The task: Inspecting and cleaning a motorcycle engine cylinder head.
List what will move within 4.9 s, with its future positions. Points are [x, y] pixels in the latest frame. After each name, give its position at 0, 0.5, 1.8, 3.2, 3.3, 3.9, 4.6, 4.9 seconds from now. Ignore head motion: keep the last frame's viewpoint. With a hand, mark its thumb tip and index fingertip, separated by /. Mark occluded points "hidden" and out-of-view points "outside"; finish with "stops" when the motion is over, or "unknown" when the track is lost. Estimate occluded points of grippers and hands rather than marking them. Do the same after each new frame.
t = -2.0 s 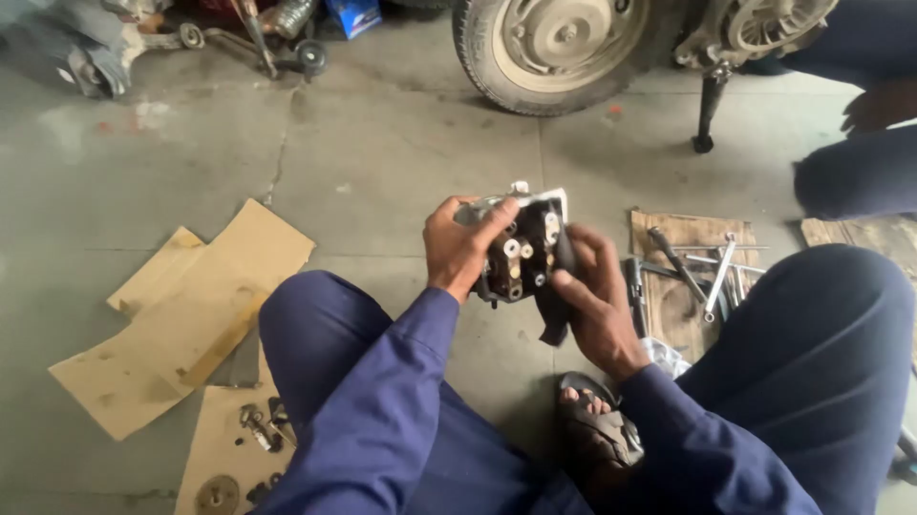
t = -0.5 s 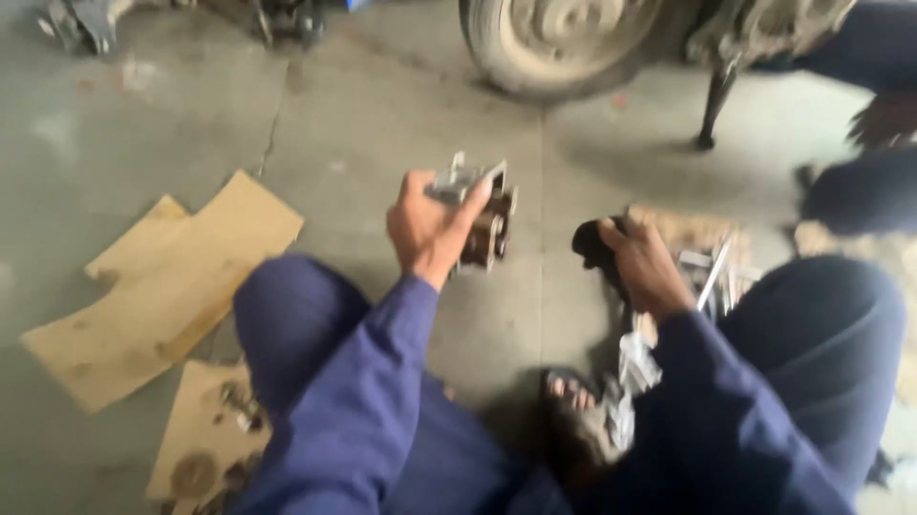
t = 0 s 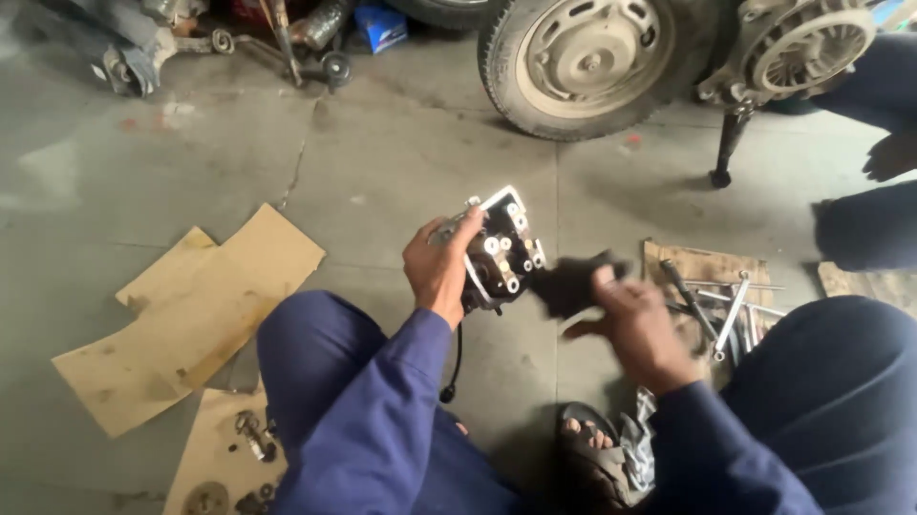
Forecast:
metal engine cylinder head: [494, 252] [493, 249] [504, 241] [501, 252] [498, 245] [545, 296] [555, 247] [529, 266]
black cleaning cloth: [573, 285] [494, 328] [549, 334] [600, 292] [706, 288] [614, 317] [638, 246] [647, 247]
left hand: [474, 210]/[463, 217] [462, 217]/[454, 216] [451, 218]/[462, 218] [482, 209]/[468, 217] [444, 200]/[460, 210] [502, 221]/[530, 206] [455, 198]/[532, 201] [462, 211]/[511, 218]
right hand: [610, 267]/[574, 269] [481, 326]/[500, 342] [573, 305]/[543, 281] [681, 296]/[677, 265] [736, 288]/[716, 255] [566, 353]/[577, 279] [586, 313]/[618, 253] [582, 328]/[587, 286]

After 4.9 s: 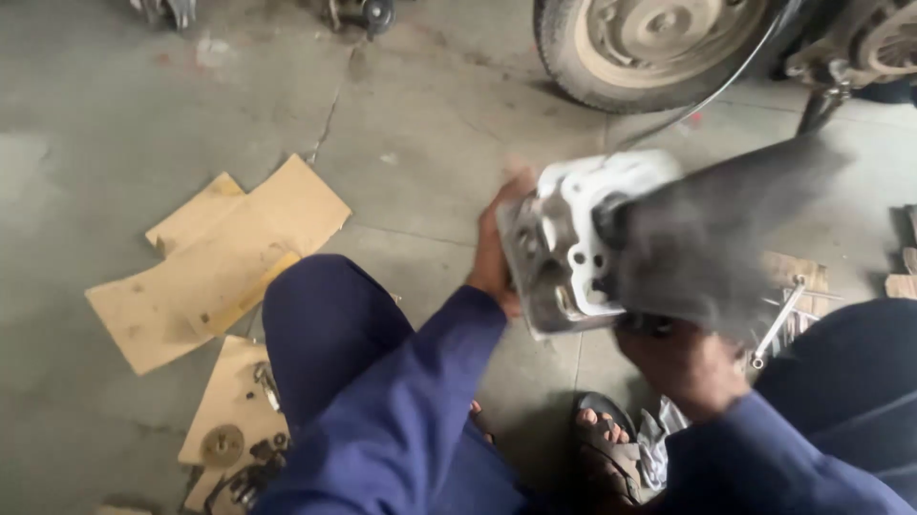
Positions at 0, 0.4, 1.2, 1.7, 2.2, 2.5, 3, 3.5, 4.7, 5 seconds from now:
metal engine cylinder head: [580, 243] [758, 161] [639, 224] [629, 211] [583, 173] [602, 184] [592, 188] [589, 189] [621, 222] [632, 247]
black cleaning cloth: [716, 236] [862, 265] [686, 277] [613, 330] [695, 276] [677, 326] [583, 259] [616, 257] [635, 297] [627, 316]
left hand: [516, 179]/[567, 191] [483, 174]/[542, 167] [543, 176]/[606, 189] [562, 203]/[588, 193] [535, 189]/[541, 170] [511, 187]/[551, 171] [576, 198]/[559, 181] [575, 202]/[552, 177] [548, 190]/[583, 196] [581, 209]/[593, 216]
right hand: [628, 314]/[642, 271] [661, 286]/[702, 237] [625, 286]/[705, 244] [645, 288]/[650, 244] [743, 290]/[737, 259] [744, 301]/[733, 300] [579, 264]/[597, 257] [627, 279]/[625, 257] [666, 368]/[665, 362] [682, 338]/[650, 316]

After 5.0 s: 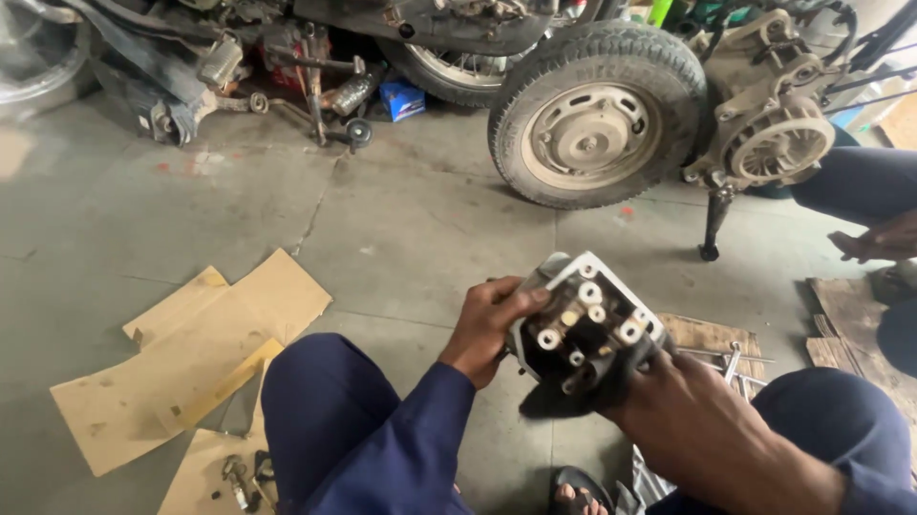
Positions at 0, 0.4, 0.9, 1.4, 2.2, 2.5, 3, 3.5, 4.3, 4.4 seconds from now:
metal engine cylinder head: [585, 326] [579, 336] [577, 334] [580, 361] [562, 317] [574, 318] [690, 322] [598, 325] [570, 320] [564, 320]
black cleaning cloth: [587, 389] [546, 415] [585, 395] [548, 422] [646, 394] [552, 382] [795, 365] [693, 344] [667, 351] [609, 355]
left hand: [539, 295]/[550, 300] [539, 293]/[553, 310] [545, 294]/[556, 315] [551, 315]/[557, 330] [507, 278]/[536, 280] [545, 271]/[541, 266] [647, 256]/[636, 246] [570, 331]/[555, 281] [561, 357]/[527, 275] [571, 351]/[524, 274]
right hand: [636, 407]/[607, 388] [585, 461]/[547, 407] [609, 410]/[579, 416] [581, 489]/[551, 456] [655, 391]/[658, 351] [626, 374]/[604, 331] [668, 382]/[685, 291] [607, 401]/[659, 318] [673, 350]/[701, 308] [621, 360]/[644, 302]

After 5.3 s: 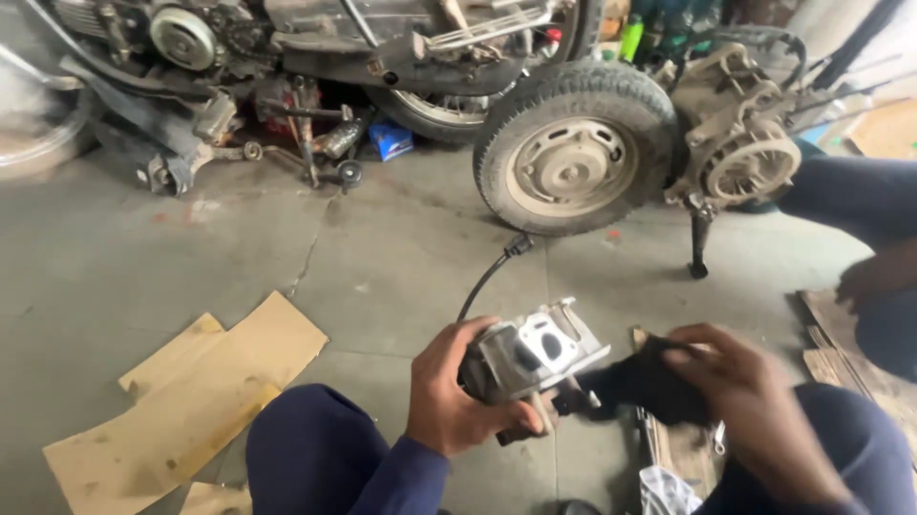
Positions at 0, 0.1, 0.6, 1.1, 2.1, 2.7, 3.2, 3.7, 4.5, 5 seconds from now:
metal engine cylinder head: [533, 365] [533, 370] [534, 369] [537, 372] [581, 380] [535, 368] [547, 386] [513, 352] [512, 348] [500, 341]
black cleaning cloth: [652, 383] [686, 395] [629, 401] [633, 399] [640, 410] [655, 443] [679, 410] [604, 384] [591, 356] [556, 382]
left hand: [547, 421]/[496, 321] [547, 422]/[496, 324] [547, 410]/[499, 324] [560, 425]/[513, 326] [605, 462]/[567, 349] [541, 448]/[483, 334] [544, 450]/[494, 339] [441, 343]/[487, 332] [441, 327]/[491, 321] [440, 320]/[487, 312]
right hand: [685, 362]/[682, 341] [679, 360]/[673, 325] [677, 379]/[669, 333] [653, 378]/[654, 340] [647, 403]/[641, 375] [669, 427]/[669, 403] [728, 401]/[737, 378] [591, 415]/[588, 354] [580, 400]/[568, 349] [568, 409]/[554, 368]

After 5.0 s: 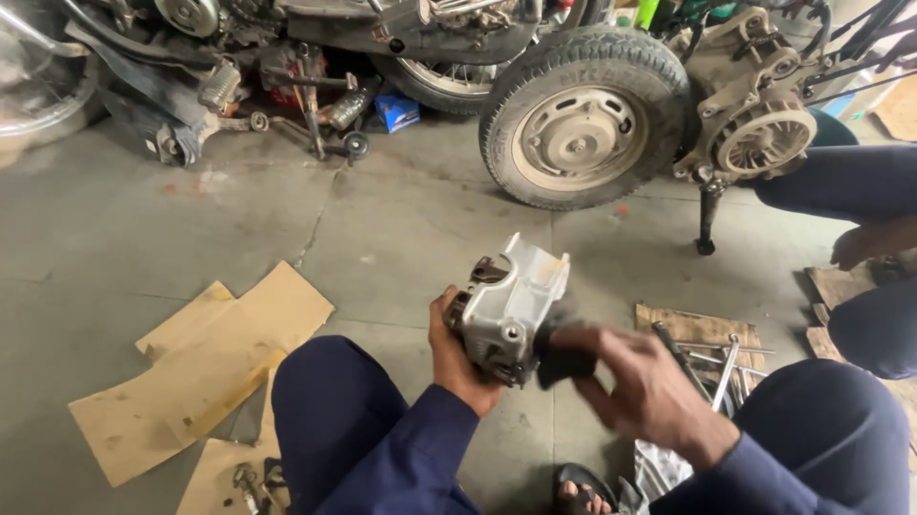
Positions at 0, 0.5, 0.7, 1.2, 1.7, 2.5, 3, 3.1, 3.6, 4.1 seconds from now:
metal engine cylinder head: [507, 310] [485, 299] [485, 295] [486, 294] [497, 295] [467, 289] [433, 283] [443, 289] [465, 325] [464, 301]
black cleaning cloth: [563, 351] [594, 350] [578, 378] [541, 407] [515, 371] [494, 395] [546, 368] [576, 358] [500, 381] [516, 386]
left hand: [446, 290]/[494, 282] [432, 289]/[470, 279] [429, 286]/[470, 274] [427, 286]/[459, 274] [440, 287]/[454, 276] [407, 289]/[426, 275] [395, 279]/[438, 253] [400, 278]/[442, 252] [421, 282]/[459, 260] [418, 337]/[447, 322]
right hand: [575, 378]/[561, 337] [651, 344]/[656, 303] [627, 369]/[618, 353] [572, 383]/[573, 362] [523, 381]/[524, 323] [490, 415]/[483, 372] [564, 374]/[547, 356] [567, 368]/[568, 337] [531, 336]/[532, 316] [554, 342]/[540, 329]

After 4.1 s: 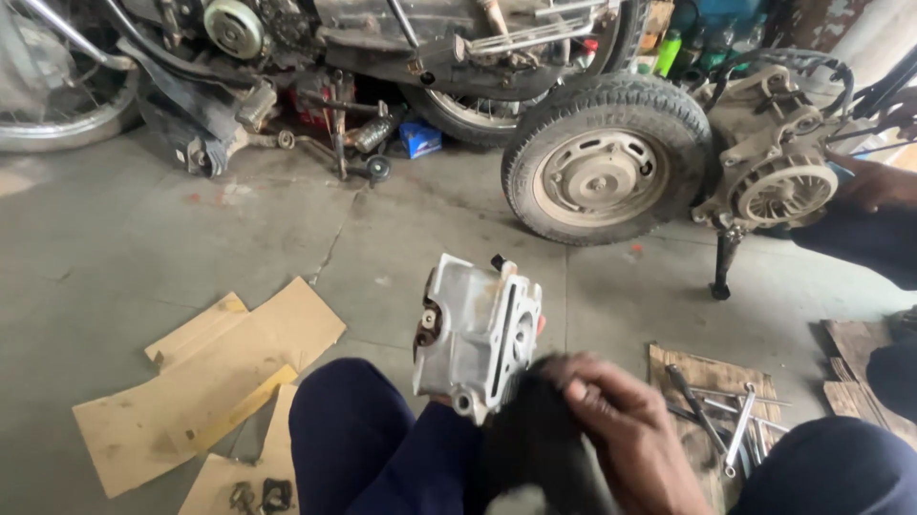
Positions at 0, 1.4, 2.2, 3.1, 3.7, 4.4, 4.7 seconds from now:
metal engine cylinder head: [477, 336] [487, 335] [531, 367] [492, 344] [480, 354] [500, 347] [515, 354]
black cleaning cloth: [533, 436] [592, 380] [586, 401] [611, 452] [590, 447] [605, 438] [556, 464]
left hand: [428, 369]/[458, 357] [454, 339]/[484, 329] [479, 325]/[510, 322] [467, 318]/[500, 315] [473, 387]/[503, 382] [465, 317]/[507, 308] [466, 319]/[512, 308]
right hand: [575, 394]/[561, 379] [626, 424]/[617, 403] [600, 410]/[561, 358] [696, 465]/[640, 405] [716, 418]/[644, 402] [642, 404]/[603, 402] [564, 457]/[541, 380]

